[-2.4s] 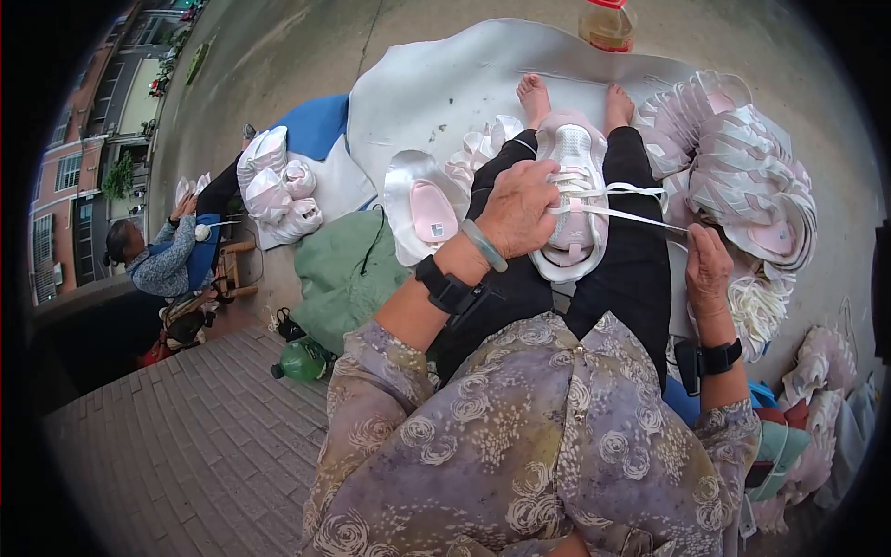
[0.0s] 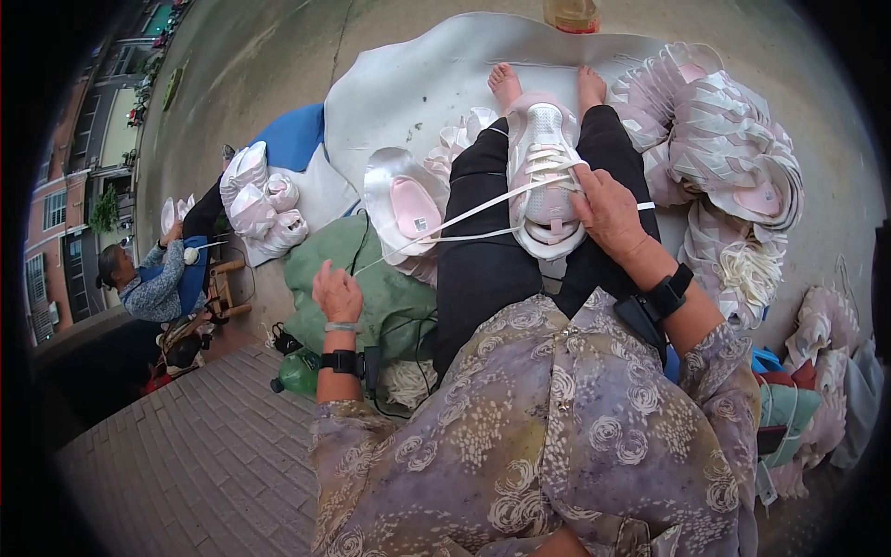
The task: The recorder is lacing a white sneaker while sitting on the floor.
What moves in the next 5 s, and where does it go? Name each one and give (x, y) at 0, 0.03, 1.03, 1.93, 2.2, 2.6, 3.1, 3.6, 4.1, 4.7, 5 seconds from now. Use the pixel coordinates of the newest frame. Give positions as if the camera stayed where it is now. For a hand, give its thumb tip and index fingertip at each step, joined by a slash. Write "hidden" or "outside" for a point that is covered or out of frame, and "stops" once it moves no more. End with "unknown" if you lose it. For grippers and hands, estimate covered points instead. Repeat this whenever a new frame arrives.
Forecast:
white shoelace: (526, 188) (527, 189) (535, 187) (552, 198) (571, 175) (555, 161) stops
left hand: (357, 269)/(354, 269) (358, 272)/(355, 270) (473, 221)/(474, 220) (498, 193)/(500, 181) (532, 209)/(523, 190) (533, 206)/(523, 186) (529, 201)/(522, 183) (528, 181)/(521, 168) (532, 194)/(538, 178) stops
right hand: (578, 197)/(578, 172) (577, 199)/(577, 173) (581, 180)/(582, 173) (788, 68)/(743, 26) unknown

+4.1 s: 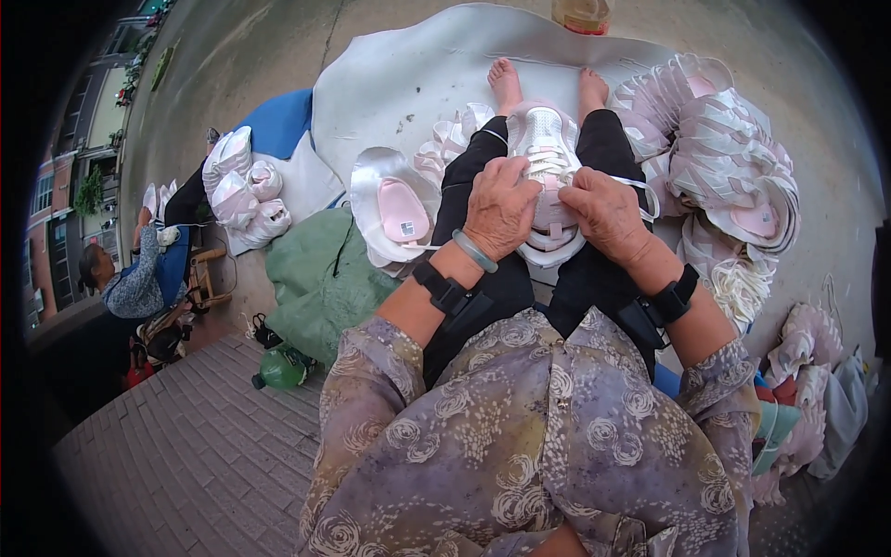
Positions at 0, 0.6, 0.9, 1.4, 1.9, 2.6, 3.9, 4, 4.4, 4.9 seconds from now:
white and pink sneaker: (546, 184) (551, 180) (553, 180) (554, 180) (554, 181) (553, 183) (543, 181) (554, 177) (560, 174) (563, 175)
white shoelace: (548, 166) (551, 166) (553, 165) (554, 169) (557, 173) (555, 173) (545, 170) (560, 167) (564, 168) (567, 167)
left hand: (532, 202)/(540, 186) (530, 200)/(541, 183) (530, 203)/(539, 188) (533, 208)/(539, 198) (532, 212)/(539, 201) (535, 204)/(539, 198) (535, 198)/(537, 188) (549, 195)/(545, 190) (567, 187)/(561, 180) (535, 182)/(528, 167)
right hand: (575, 205)/(571, 198) (578, 202)/(576, 196) (581, 196)/(581, 192) (570, 191)/(577, 191) (574, 203)/(579, 197) (572, 198)/(577, 194) (563, 189)/(567, 187) (577, 190)/(581, 192) (577, 182)/(586, 188) (613, 181)/(604, 167)

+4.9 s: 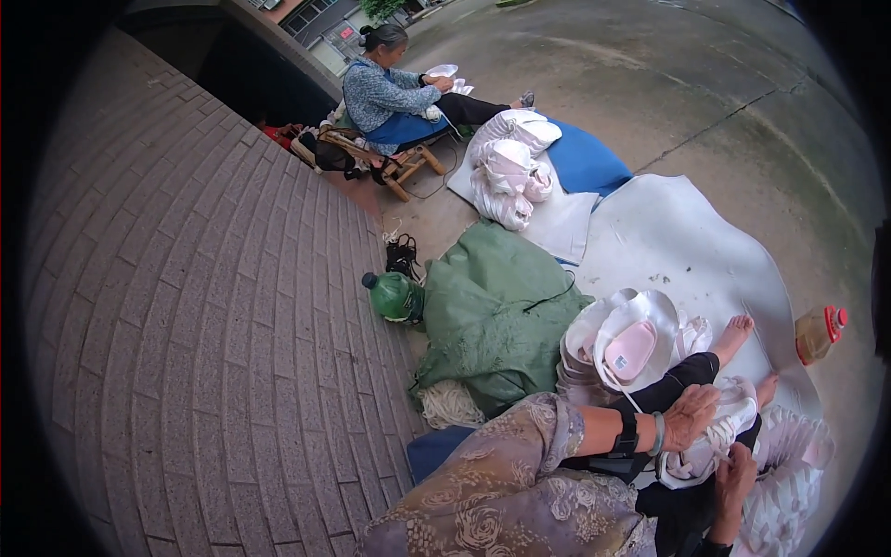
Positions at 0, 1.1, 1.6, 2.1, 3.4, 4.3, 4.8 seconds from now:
white shoelace: (721, 432) (709, 430) (703, 430) (705, 432) (707, 424) (719, 429) (717, 447)
left hand: (702, 422)/(707, 409) (650, 366)/(659, 364) (595, 331)/(605, 329) (565, 325)/(569, 321) (601, 277)/(601, 274) (639, 240)/(639, 233) (689, 419)/(677, 422)
right hand: (728, 463)/(733, 451) (717, 458)/(732, 447) (717, 484)/(721, 483) (721, 489)/(727, 486) (721, 476)/(737, 455) (783, 397)/(781, 388) (717, 499)/(710, 497)

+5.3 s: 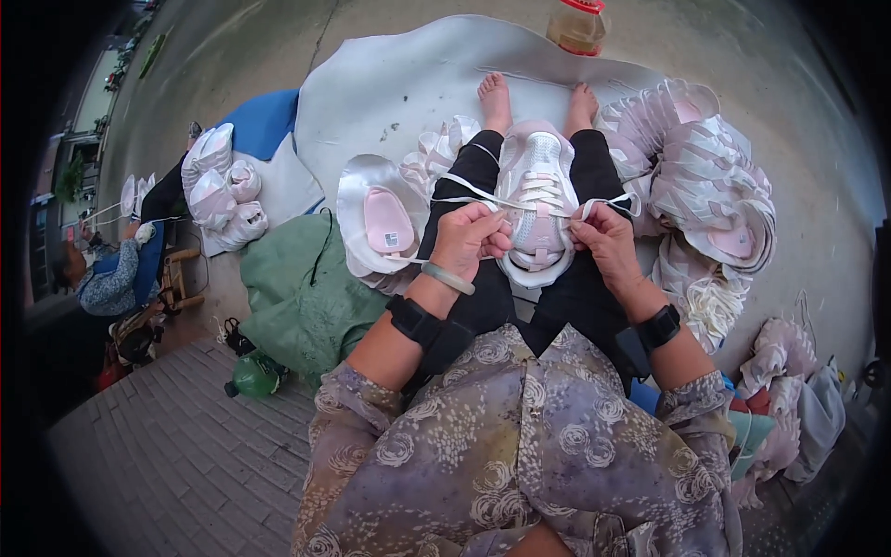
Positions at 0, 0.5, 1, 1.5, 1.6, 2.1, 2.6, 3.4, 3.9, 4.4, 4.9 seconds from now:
left hand: (500, 212)/(501, 223) (499, 215)/(493, 228) (500, 211)/(496, 222) (503, 211)/(497, 215) (509, 210)/(502, 212) (521, 239)/(507, 204) (510, 227)/(511, 208) (493, 208)/(485, 186) (488, 179)/(504, 195) (514, 230)/(508, 209) (515, 226)/(508, 206)
right hand: (574, 221)/(572, 220) (572, 214)/(571, 212) (569, 225)/(565, 213) (567, 223)/(578, 217) (569, 225)/(579, 219) (556, 230)/(555, 222) (524, 220)/(527, 215) (644, 290)/(648, 283) (586, 268)/(591, 253) (662, 281)/(665, 277) (683, 286)/(682, 281)

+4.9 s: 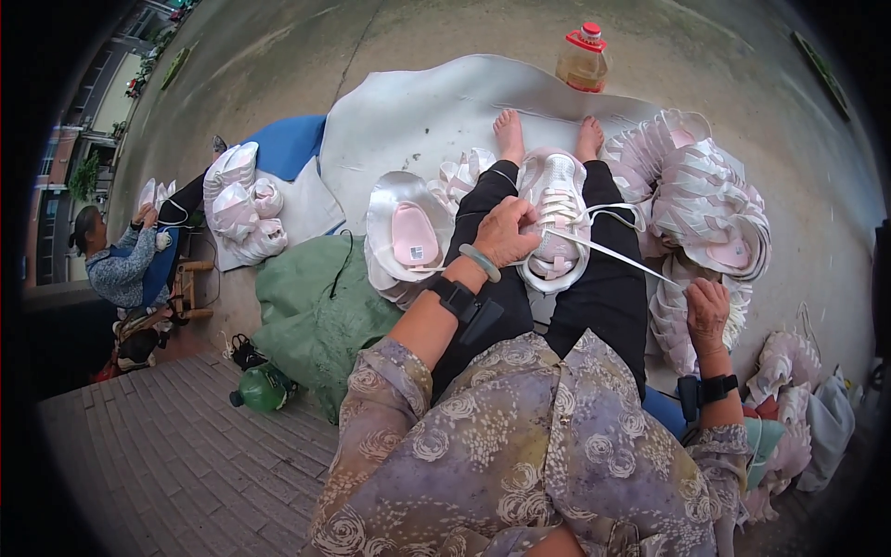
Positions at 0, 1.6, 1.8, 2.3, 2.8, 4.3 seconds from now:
white shoelace: (565, 227) (570, 214) (569, 212) (569, 210) (574, 210) (555, 229)
left hand: (537, 239)/(531, 222) (555, 252)/(566, 243) (559, 243)/(565, 234) (563, 239)/(562, 229) (564, 236)/(561, 233) (479, 251)/(474, 249)
right hand: (690, 294)/(689, 288) (578, 262)/(589, 219) (572, 258)/(583, 218) (572, 250)/(578, 229) (576, 250)/(574, 223) (585, 226)/(586, 223)

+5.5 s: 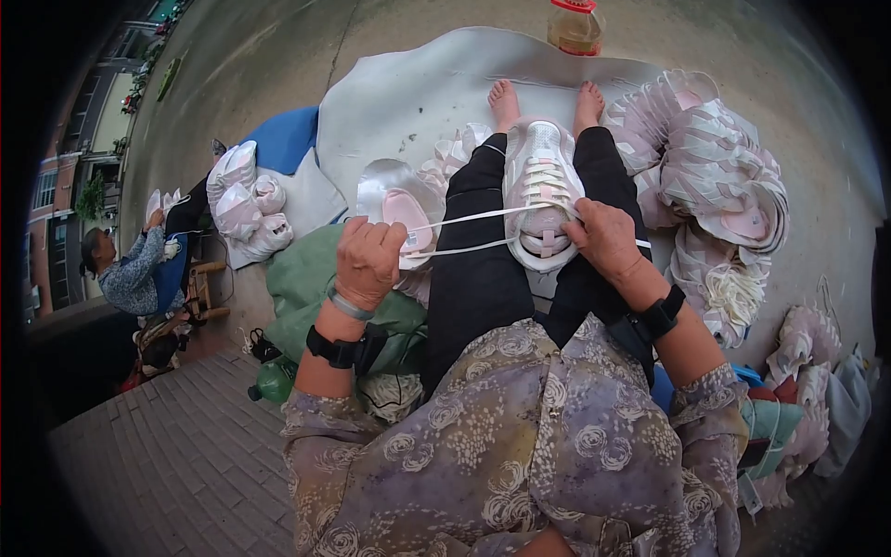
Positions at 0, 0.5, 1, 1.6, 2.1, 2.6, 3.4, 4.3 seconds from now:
white shoelace: (536, 206) (552, 188) (568, 252) (547, 208) (543, 206) (545, 209) (550, 196) (541, 198)
left hand: (399, 240)/(399, 234) (543, 222)/(545, 209) (572, 187)/(578, 171) (383, 243)/(387, 220) (345, 257)/(340, 252) (329, 243)/(325, 244) (504, 183)/(508, 191) (509, 206)/(505, 218)
right hand: (570, 226)/(581, 215) (549, 274)/(552, 270) (585, 284)/(589, 279) (701, 265)/(705, 264) (725, 273)/(727, 269) (715, 269)/(717, 268) (593, 180)/(591, 180) (577, 208)/(577, 204)

